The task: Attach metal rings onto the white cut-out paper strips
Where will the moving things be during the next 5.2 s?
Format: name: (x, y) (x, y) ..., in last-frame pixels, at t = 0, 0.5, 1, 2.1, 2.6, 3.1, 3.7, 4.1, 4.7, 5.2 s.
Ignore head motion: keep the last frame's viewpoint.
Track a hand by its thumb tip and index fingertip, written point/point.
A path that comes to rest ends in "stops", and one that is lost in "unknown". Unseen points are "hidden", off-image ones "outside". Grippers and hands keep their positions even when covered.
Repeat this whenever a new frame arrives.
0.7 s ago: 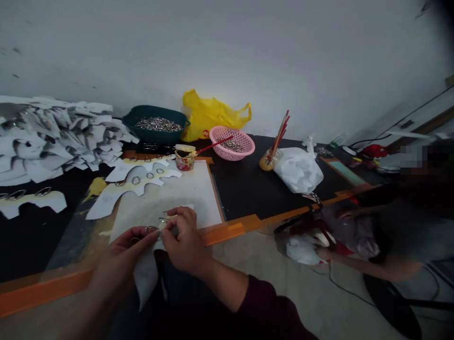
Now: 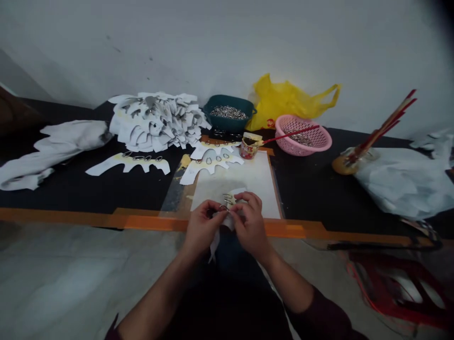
white cut-out paper strip with metal rings: (228, 210) (226, 208) (223, 217) (227, 212) (230, 213) (229, 216) (228, 222) (231, 226) (230, 213) (230, 209)
left hand: (228, 212)/(222, 211) (224, 212)/(221, 211) (226, 212)/(221, 210) (228, 215)/(223, 209) (227, 212)/(222, 207) (225, 215)/(226, 217) (220, 216)/(223, 217) (220, 217)/(225, 199) (226, 202)/(228, 191) (220, 200)/(220, 184)
right hand: (234, 212)/(230, 213) (233, 209)/(229, 210) (231, 210)/(228, 211) (235, 212)/(234, 215) (238, 212)/(240, 217) (237, 217)/(236, 220) (237, 223)/(239, 229) (239, 225)/(243, 229) (241, 200)/(238, 204) (235, 203)/(229, 204)

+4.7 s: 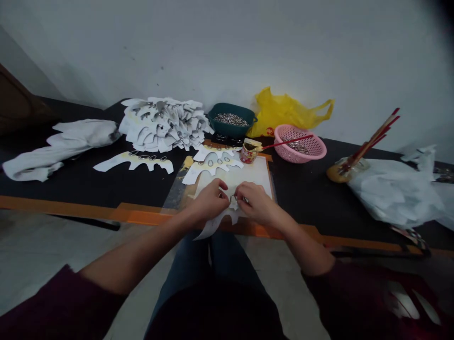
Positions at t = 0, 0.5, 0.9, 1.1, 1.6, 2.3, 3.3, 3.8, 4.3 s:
white cut-out paper strip with metal rings: (230, 212) (229, 209) (223, 208) (222, 206) (229, 210) (229, 209) (229, 208) (230, 209) (232, 207)
left hand: (227, 200)/(228, 191) (220, 200)/(221, 184) (222, 201)/(217, 181) (216, 188)/(216, 174) (223, 207)/(231, 202) (223, 208)/(229, 209) (226, 207)/(227, 210) (226, 208)/(228, 208) (226, 213)/(230, 211)
right hand: (240, 200)/(237, 203) (234, 204)/(228, 204) (236, 207)/(224, 205) (236, 208)/(225, 205) (234, 208)/(229, 206) (233, 207)/(228, 208) (236, 208)/(231, 212) (239, 210)/(234, 211) (238, 216)/(229, 209)

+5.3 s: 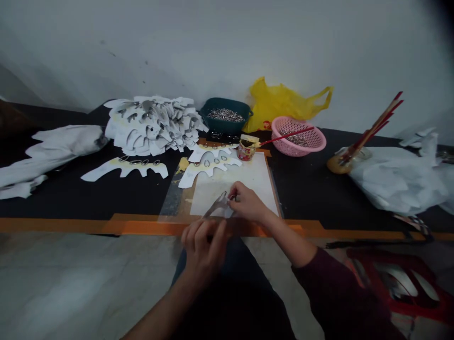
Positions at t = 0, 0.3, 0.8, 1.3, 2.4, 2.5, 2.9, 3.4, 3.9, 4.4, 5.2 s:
white cut-out paper strip with metal rings: (226, 205) (217, 202) (221, 215) (218, 221) (217, 225) (215, 227) (211, 220) (208, 220) (211, 222) (231, 216) (228, 241)
left hand: (223, 238)/(225, 226) (222, 225)/(214, 215) (225, 216)/(225, 208) (216, 219)/(217, 210) (204, 230)/(209, 221) (206, 238)/(211, 227) (227, 231)/(225, 224) (220, 225)/(214, 213) (226, 238)/(214, 214) (240, 206)/(245, 201) (238, 225)/(235, 225)
right hand: (230, 202)/(230, 198) (227, 203)/(227, 193) (222, 210)/(223, 208) (215, 214)/(217, 212) (222, 217)/(223, 214) (221, 219)/(222, 217) (224, 223)/(222, 220) (225, 224)/(222, 223) (231, 222)/(229, 224) (245, 209)/(241, 209) (241, 221)/(235, 223)

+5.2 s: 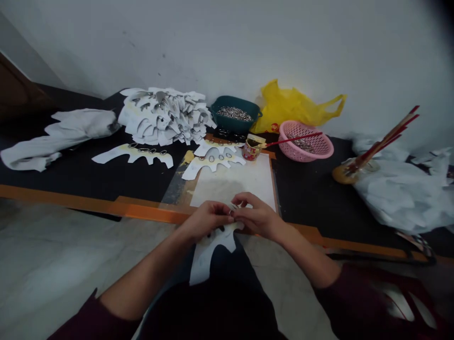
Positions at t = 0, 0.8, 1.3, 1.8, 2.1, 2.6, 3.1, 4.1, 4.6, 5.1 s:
white cut-out paper strip with metal rings: (224, 234) (227, 238) (214, 238) (209, 239) (210, 241) (211, 245) (210, 245) (223, 205) (220, 203) (223, 207)
left hand: (236, 220)/(233, 220) (235, 215)/(231, 214) (221, 217)/(216, 217) (217, 218)/(212, 217) (217, 218)/(213, 218) (220, 224)/(221, 221) (217, 225)/(220, 223) (217, 214)/(223, 206) (222, 216)/(226, 219) (224, 216)/(223, 212)
right hand: (239, 217)/(232, 218) (237, 222)/(233, 219) (231, 217)/(230, 213) (226, 217)/(226, 214) (224, 221)/(223, 216) (226, 222)/(221, 225) (225, 222)/(222, 222) (234, 208)/(232, 211) (231, 219)/(227, 221) (234, 215)/(231, 218)

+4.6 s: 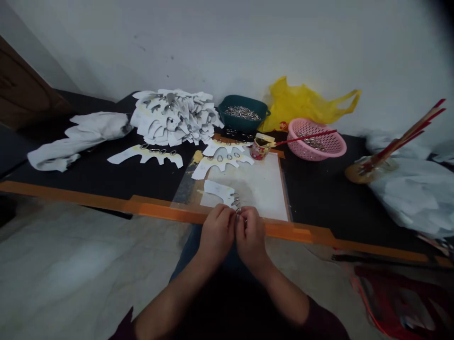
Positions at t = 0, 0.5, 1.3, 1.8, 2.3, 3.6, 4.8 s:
white cut-out paper strip with metal rings: (231, 202) (234, 206) (234, 207) (235, 208) (235, 209) (230, 209) (240, 205)
left hand: (233, 215)/(237, 218) (235, 215)/(234, 211) (237, 217)/(236, 218) (242, 220)/(238, 219) unknown
right hand: (242, 218)/(238, 220) (244, 214)/(241, 217) (245, 215)/(244, 220) (245, 216)/(245, 220) (244, 215)/(242, 218) (245, 222)/(245, 227) (249, 201)/(243, 203)

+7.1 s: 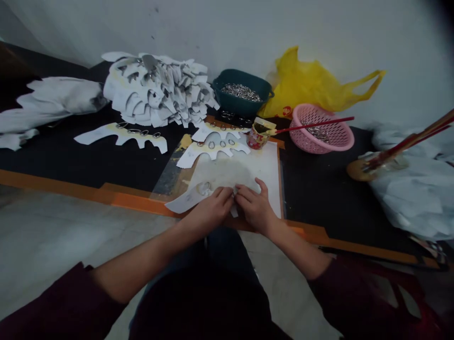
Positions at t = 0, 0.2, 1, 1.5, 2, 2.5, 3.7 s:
white cut-out paper strip with metal rings: (221, 194) (221, 193) (220, 192) (222, 193) (219, 196) (206, 197) (202, 214)
left hand: (228, 207)/(235, 201) (227, 207)/(235, 200) (229, 201)/(231, 203) (230, 202)/(232, 203) (230, 210)/(230, 209) (210, 229)/(210, 218) (200, 218)/(197, 214)
right hand: (240, 199)/(235, 202) (239, 199)/(235, 203) (245, 205)/(235, 207) (243, 208)/(233, 207) (239, 198)/(238, 193) (226, 205)/(229, 205) (214, 220)/(216, 221)

